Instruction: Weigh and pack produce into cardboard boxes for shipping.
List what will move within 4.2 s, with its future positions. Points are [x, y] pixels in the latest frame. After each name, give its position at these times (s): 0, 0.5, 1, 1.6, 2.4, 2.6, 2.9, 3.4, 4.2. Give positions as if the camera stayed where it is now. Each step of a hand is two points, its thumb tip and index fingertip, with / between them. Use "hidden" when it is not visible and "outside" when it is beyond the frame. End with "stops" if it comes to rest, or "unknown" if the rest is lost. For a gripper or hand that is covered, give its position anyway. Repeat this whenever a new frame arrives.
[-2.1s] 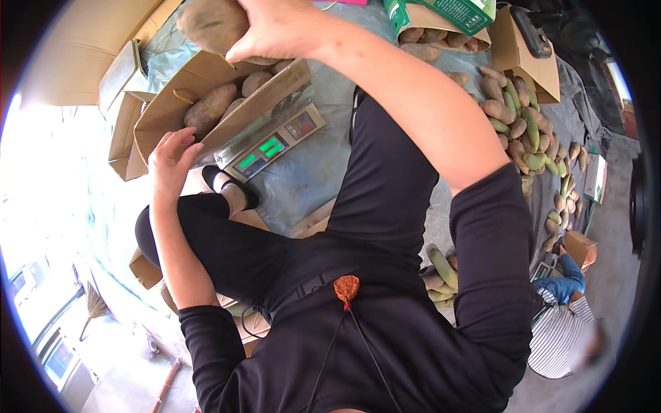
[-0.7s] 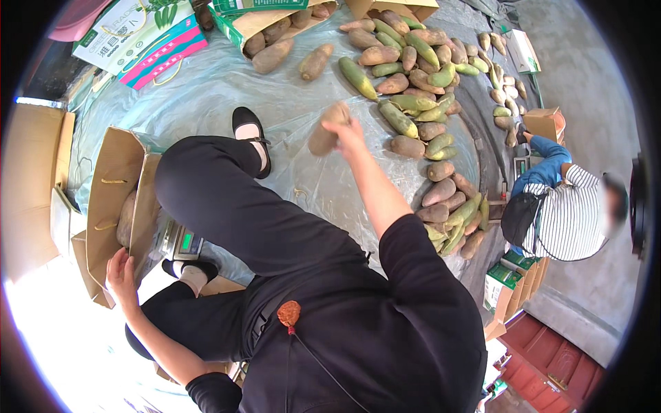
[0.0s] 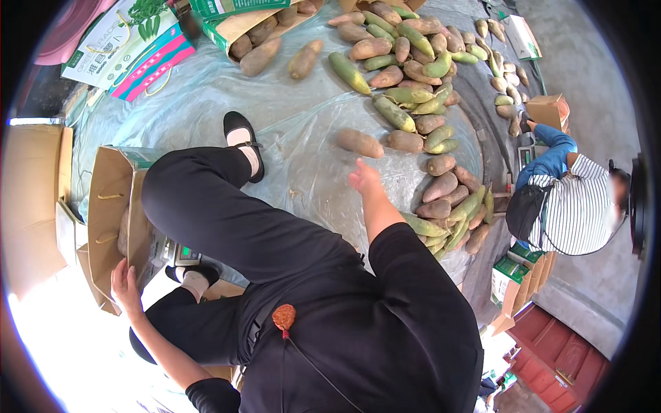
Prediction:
oblong brown radish: [359, 142] [373, 131] stops
left hand: [130, 268]/[125, 259] [127, 270]/[121, 261] [116, 271]/[111, 264] [100, 317]/[95, 312] unknown
right hand: [360, 159]/[361, 164] [332, 188]/[332, 186] [222, 67]/[223, 62] [133, 136]/[132, 127] [138, 154]/[139, 146] [137, 154]/[137, 148] [140, 152]/[138, 145] [141, 152]/[139, 143] [146, 146]/[146, 137]

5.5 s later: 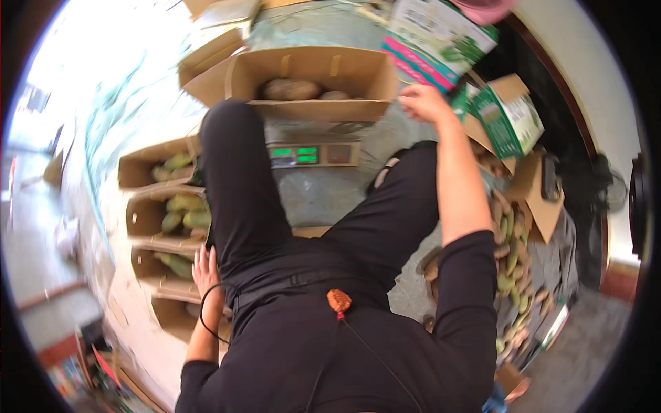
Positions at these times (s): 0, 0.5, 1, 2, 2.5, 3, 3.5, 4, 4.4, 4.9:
left hand: [214, 271]/[212, 251] [243, 233]/[249, 215] [278, 202]/[287, 188] [248, 245]/[249, 238] [244, 293]/[245, 290] [193, 195]/[200, 192] [240, 83]/[231, 88] [230, 87]/[211, 90] [241, 93]/[237, 95] [236, 91]/[238, 93]
right hand: [399, 99]/[399, 97] [390, 100]/[391, 100] [385, 96]/[389, 103] [386, 92]/[387, 92] [399, 88]/[399, 86] [396, 82]/[400, 80] [392, 90]/[397, 91] [381, 89]/[387, 91] [380, 91]/[387, 98] [398, 86]/[404, 91]

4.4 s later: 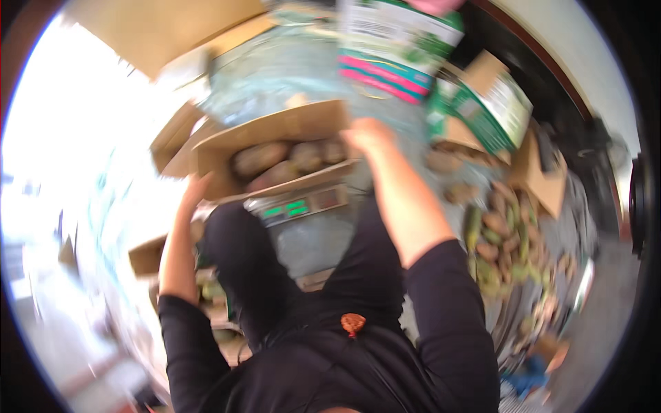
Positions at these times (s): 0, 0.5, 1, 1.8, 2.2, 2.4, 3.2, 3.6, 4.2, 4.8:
cardboard box packed with brown radishes: [274, 153] [275, 153] [194, 172] [172, 367] [183, 352] [182, 354] hidden hidden hidden hidden
green and white carton with yellow handles: [492, 103] [492, 103] [492, 103] [492, 103] [492, 103] [492, 103] [492, 103] [492, 103] [497, 108] [512, 144]
left hand: [210, 174]/[207, 175] [203, 178]/[206, 177] [146, 226]/[145, 226] outside [148, 396]/[144, 398] [131, 353]/[123, 348] [301, 190]/[300, 183] [288, 203]/[287, 195] [292, 212]/[291, 203] [291, 208]/[293, 198]
right hand: [344, 133]/[353, 136] [361, 121]/[369, 122] [267, 82]/[273, 84] [157, 324]/[162, 316] [158, 297]/[168, 284] [224, 181]/[234, 176] [419, 235]/[419, 238] [439, 132]/[437, 132] [451, 105]/[452, 103] [509, 190]/[507, 185]

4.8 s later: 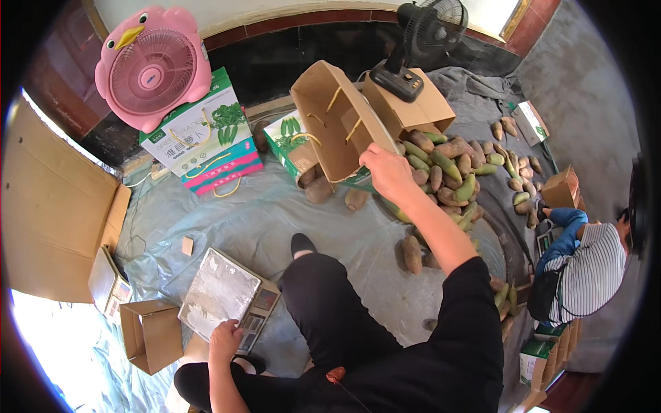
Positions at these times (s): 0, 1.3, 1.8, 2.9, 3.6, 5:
green and white carton with yellow handles: [344, 124] [390, 200] [388, 202] [171, 316] [194, 307] [214, 306]
left hand: [241, 331]/[237, 322] [231, 344]/[227, 335] [229, 342]/[225, 332] [172, 345]/[161, 330] [215, 338]/[210, 332] [210, 348]/[206, 344]
right hand: [373, 165]/[367, 164] [428, 233]/[428, 228] [408, 226]/[412, 218] [214, 296]/[208, 296] [339, 285]/[333, 281] [404, 263]/[418, 251]

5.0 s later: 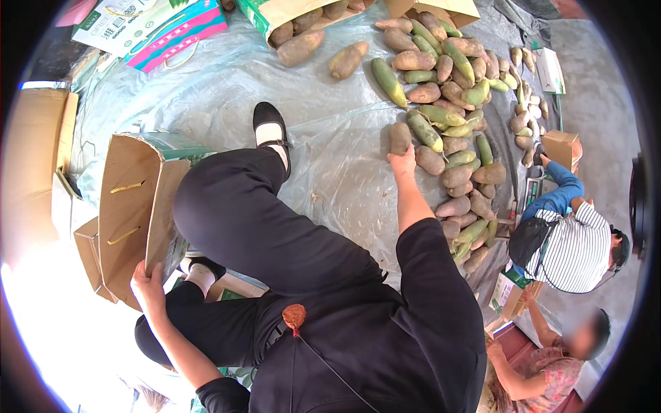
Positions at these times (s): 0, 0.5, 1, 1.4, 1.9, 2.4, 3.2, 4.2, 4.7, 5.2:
oblong brown radish: [400, 139] [360, 142] [323, 125] [98, 177] [139, 248] hidden hidden hidden hidden [161, 223]
green and white carton with yellow handles: [147, 217] [147, 214] [141, 216] [138, 222] [138, 224] [141, 219] [136, 212] [128, 210] [134, 224] [138, 221]
stubby brown radish: [430, 160] [430, 160] [430, 160] [430, 160] [430, 160] [430, 160] [430, 160] [404, 190] [371, 194] [290, 99]
right hand: [389, 155]/[407, 145] [353, 155]/[378, 142] [323, 136]/[333, 120] [148, 170]/[116, 130] [161, 232]/[152, 222] [146, 252]/[141, 246] [332, 130]/[331, 122] [396, 195]/[398, 176] [370, 204]/[373, 188] [285, 116]/[296, 70]

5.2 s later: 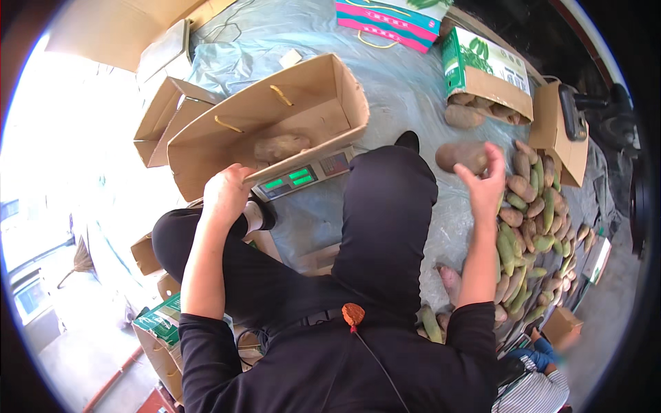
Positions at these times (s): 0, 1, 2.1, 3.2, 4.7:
stubby brown radish: [463, 158] [338, 107] hidden [337, 117] hidden
long green radish: [505, 251] [505, 251] [487, 258] [460, 180] [329, 135]
left hand: [249, 182]/[254, 176] [244, 180]/[245, 172] [235, 178]/[232, 171] [250, 182]/[251, 175] [243, 179]/[243, 169]
right hand: [458, 168]/[484, 146] [298, 132]/[294, 116] [465, 233]/[467, 227] [451, 189]/[461, 174] [319, 70]/[313, 50]

